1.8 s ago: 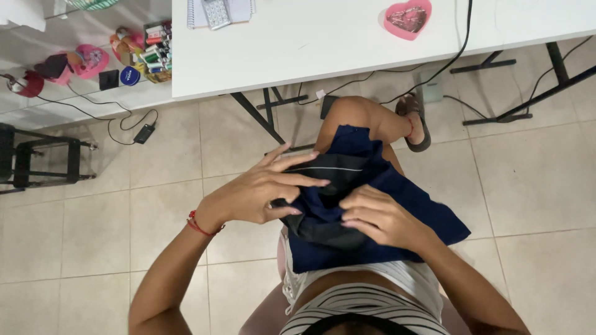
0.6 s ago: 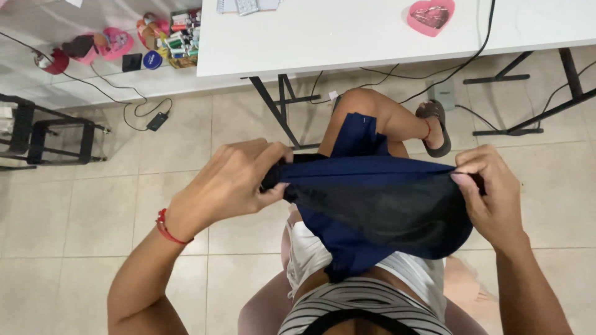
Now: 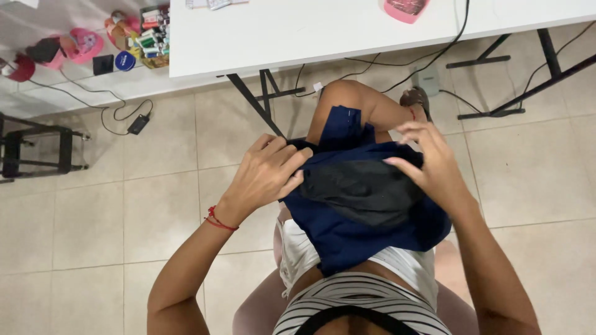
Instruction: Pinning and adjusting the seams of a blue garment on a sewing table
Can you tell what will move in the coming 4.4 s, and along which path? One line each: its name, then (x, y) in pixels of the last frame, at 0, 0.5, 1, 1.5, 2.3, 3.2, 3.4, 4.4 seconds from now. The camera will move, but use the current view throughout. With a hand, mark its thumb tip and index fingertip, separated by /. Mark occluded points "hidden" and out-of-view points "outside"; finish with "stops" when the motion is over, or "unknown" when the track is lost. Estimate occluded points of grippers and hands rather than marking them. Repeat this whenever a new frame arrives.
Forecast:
navy blue garment with black lining: (361, 195) (357, 186) (351, 153) (351, 147) (354, 153) (361, 152) (363, 150) (363, 147)
left hand: (305, 165)/(306, 158) (303, 132)/(305, 126) (311, 93)/(289, 107) (311, 101)/(316, 90) (327, 110)/(325, 106) (314, 110)/(316, 103) (316, 113)/(319, 102) (322, 118)/(321, 122)
right hand: (386, 160)/(399, 147) (339, 136)/(334, 124) (324, 111)/(326, 103) (327, 100)/(328, 99) (332, 112)/(344, 111) (332, 118)/(339, 105) (334, 115)/(333, 108) (336, 124)/(333, 124)

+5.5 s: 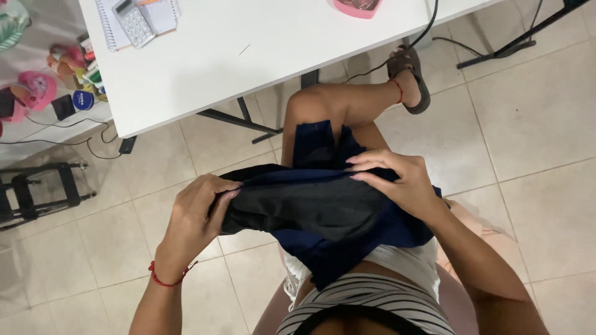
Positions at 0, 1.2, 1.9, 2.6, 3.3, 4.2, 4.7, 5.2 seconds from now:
navy blue garment with black lining: (331, 207) (347, 191) (340, 185) (342, 180) (337, 187) (335, 188) (330, 189) (323, 195)
pink heart-shaped pin dish: (357, 6) (357, 6) outside (312, 6) (298, 14) stops
metal sewing pin: hidden hidden hidden hidden (330, 26) (263, 46) (273, 52) (278, 169)
left hand: (237, 191)/(240, 188) (299, 188)/(298, 190) (300, 193)/(296, 191) (298, 192)/(298, 185) (296, 197)/(294, 191) (295, 198)/(292, 194) (292, 200)/(289, 196) (289, 205)/(286, 201)
right hand: (353, 180)/(350, 163) (298, 91)/(282, 67) (359, 7)/outside (327, 17)/(326, 12) (327, 12)/(323, 14) (262, 48)/(263, 48) (274, 52)/(275, 51) (285, 159)/(288, 160)

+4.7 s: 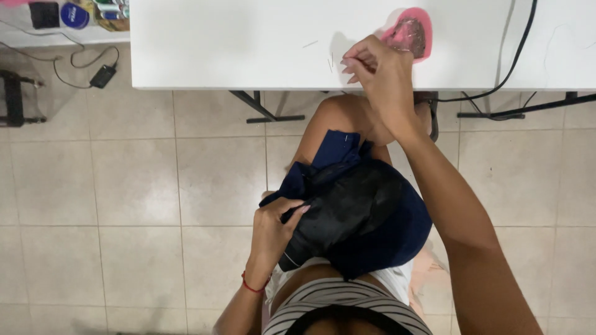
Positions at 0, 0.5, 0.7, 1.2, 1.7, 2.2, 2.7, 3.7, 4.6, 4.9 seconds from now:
navy blue garment with black lining: (349, 209) (342, 214) (349, 195) (345, 195) (341, 191) (335, 192) (332, 192) (343, 195) (356, 193) (356, 192)
metal sewing pin: (344, 59) (311, 179) (304, 222) (305, 234) (309, 223) (304, 232) (300, 230) (349, 216) (328, 218) (322, 215)
left hand: (307, 209)/(306, 204) (305, 214)/(303, 210) (304, 218)/(302, 212) (303, 227)/(298, 223) (299, 235)/(294, 223) (288, 243)/(285, 233) (294, 245)/(293, 239) (322, 209)/(328, 210) (322, 229)/(319, 225) (317, 229)/(315, 225)
right hand: (344, 59)/(347, 58) (322, 172)/(325, 173) (307, 226)/(309, 225) (312, 236)/(313, 235) (312, 216)/(315, 222) (310, 228)/(312, 231) (305, 225)/(308, 228) (356, 212)/(358, 219) (333, 213)/(340, 219) (327, 216)/(332, 218)

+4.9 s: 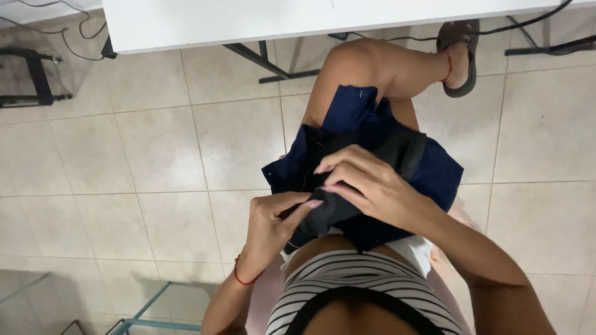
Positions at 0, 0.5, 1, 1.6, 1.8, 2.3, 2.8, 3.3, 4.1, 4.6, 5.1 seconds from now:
navy blue garment with black lining: (361, 158) (361, 160) (360, 161) (358, 163) (358, 163) (359, 164) (361, 165) (359, 164) (352, 163) (352, 167) (349, 167)
metal sewing pin: (319, 188) (320, 209) (315, 209) (315, 219) (315, 216) (315, 217) (321, 212) hidden hidden hidden hidden
left hand: (319, 201)/(317, 195) (315, 207)/(317, 199) (317, 202)/(320, 195) (313, 203)/(319, 195) (314, 207)/(317, 199) (316, 204)/(315, 197) (316, 202)/(304, 192) (319, 210)/(310, 201) (326, 203)/(316, 197) (311, 217)/(307, 206) (307, 224)/(301, 212)
right hand: (325, 188)/(331, 191) (324, 216)/(327, 219) (321, 210)/(322, 209) (318, 213)/(330, 211) (322, 215)/(327, 215) (326, 214)/(324, 213) (328, 210)/(326, 212) (331, 209)/(335, 211) (345, 190)/(346, 182) (344, 201)/(347, 191) (336, 204)/(340, 192)

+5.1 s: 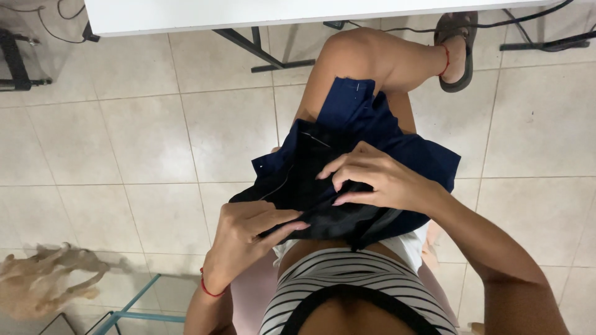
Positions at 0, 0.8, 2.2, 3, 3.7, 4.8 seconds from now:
navy blue garment with black lining: (349, 167) (341, 171) (322, 185) (287, 215) (342, 176) (341, 177)
left hand: (304, 225)/(299, 213) (302, 228)/(296, 218) (281, 225)/(277, 217) (318, 213)/(306, 194) (318, 153)/(323, 144) (315, 159)/(319, 150)
right hand: (334, 205)/(339, 193) (330, 208)/(334, 196) (335, 201)/(331, 183) unknown

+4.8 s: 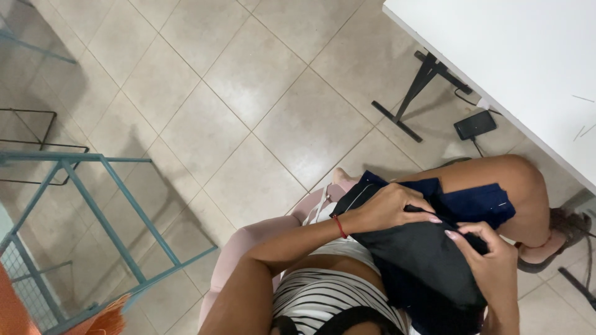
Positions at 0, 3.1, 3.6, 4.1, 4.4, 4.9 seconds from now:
navy blue garment with black lining: (426, 249) (429, 233) stops
left hand: (435, 222)/(436, 217) (437, 215)/(438, 212) (438, 215)/(439, 211) (436, 217)/(440, 210) (442, 212)/(443, 208) (441, 213)/(442, 210)

